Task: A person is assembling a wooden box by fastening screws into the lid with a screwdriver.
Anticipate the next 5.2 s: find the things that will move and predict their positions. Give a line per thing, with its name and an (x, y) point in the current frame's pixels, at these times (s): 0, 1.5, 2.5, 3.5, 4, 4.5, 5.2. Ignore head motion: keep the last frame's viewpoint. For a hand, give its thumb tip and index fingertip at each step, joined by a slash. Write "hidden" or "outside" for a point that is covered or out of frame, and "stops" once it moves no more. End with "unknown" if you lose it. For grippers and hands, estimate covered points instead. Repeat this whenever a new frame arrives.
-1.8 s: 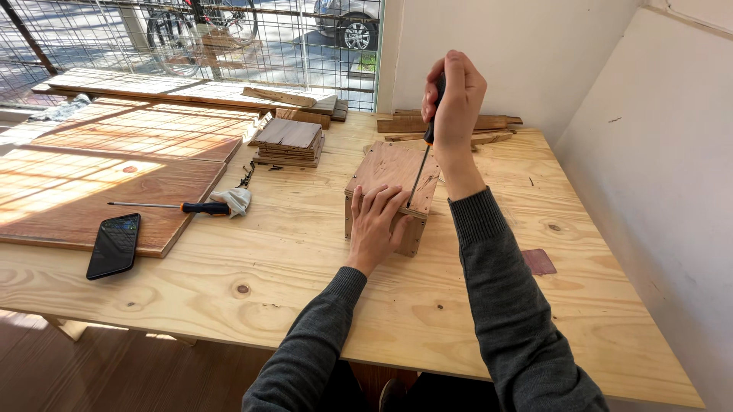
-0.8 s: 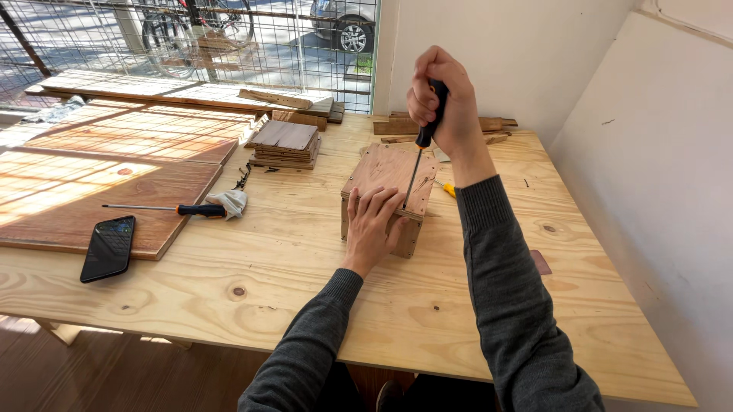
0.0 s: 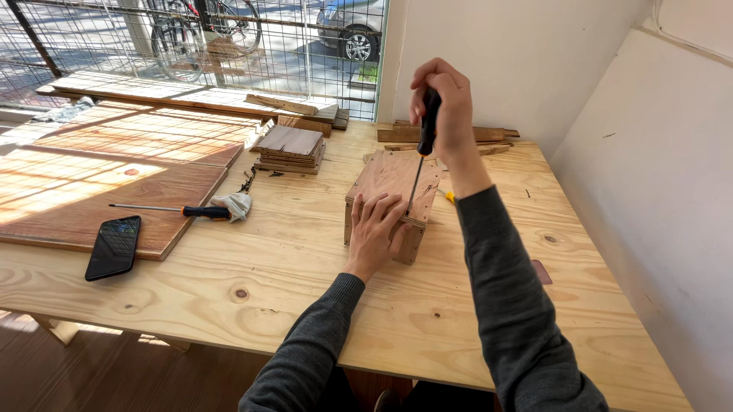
black and orange screwdriver: (424, 151) (429, 152) (426, 150) (441, 147) (491, 251) (514, 271) (510, 249)
left hand: (406, 224)/(407, 205) (405, 225)/(406, 207) (405, 225)/(406, 208) (403, 224)/(406, 205) (426, 233)/(400, 208) (391, 239)/(381, 213) (380, 236)/(371, 201)
right hand: (431, 80)/(420, 90) (443, 83)/(434, 89) (446, 74)/(437, 103) (470, 75)/(460, 94) (457, 244)/(459, 240) (461, 273)/(461, 263) (501, 210)/(498, 205)

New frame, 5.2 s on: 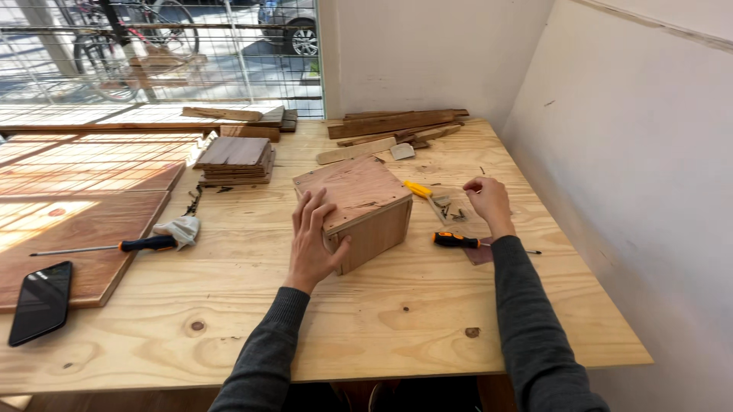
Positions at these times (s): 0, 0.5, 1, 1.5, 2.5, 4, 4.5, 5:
black and orange screwdriver: (476, 244) (476, 244) (476, 244) (476, 244) (476, 244) (402, 136) (393, 140) (395, 140)
small dark screw: hidden hidden (430, 160) (406, 189) (391, 206) (385, 213) stops
left hand: (348, 240)/(334, 206) (347, 237)/(332, 203) (350, 233)/(334, 203) (340, 233)/(312, 189) (349, 227)/(315, 193) (379, 230)/(383, 211) stops
right hand: (465, 191)/(462, 187) (451, 198)/(444, 198) (422, 165)/(424, 156) (403, 196)/(401, 186) (397, 217)/(392, 205) (426, 69)/(418, 55) (406, 76)/(392, 64) (417, 68)/(402, 56)

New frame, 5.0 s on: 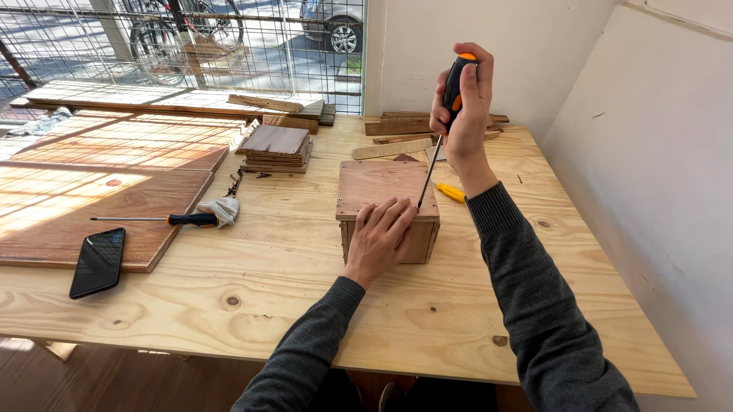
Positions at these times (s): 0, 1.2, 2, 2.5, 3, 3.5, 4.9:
black and orange screwdriver: (444, 130) (427, 138) (435, 136) (436, 136) (426, 142) stops
right hand: (469, 63)/(454, 51) (425, 95)/(427, 62) (448, 82)/(453, 58) (461, 77)/(451, 55) (428, 86)/(433, 64) (428, 84)/(434, 62) (429, 90)/(437, 64)

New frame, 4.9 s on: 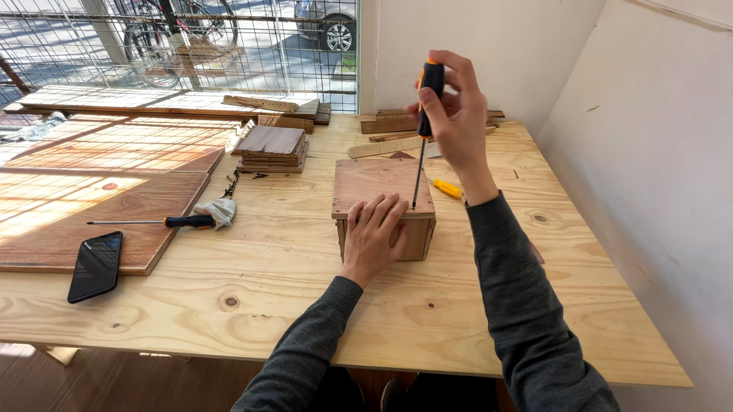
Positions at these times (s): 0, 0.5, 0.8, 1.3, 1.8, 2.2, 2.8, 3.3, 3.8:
right hand: (424, 86)/(431, 59) (421, 89)/(432, 59) (438, 86)/(430, 63) (419, 91)/(431, 68) (419, 89)/(432, 62) (409, 93)/(427, 65) (423, 92)/(417, 71) (419, 99)/(435, 72) (417, 105)/(434, 77)

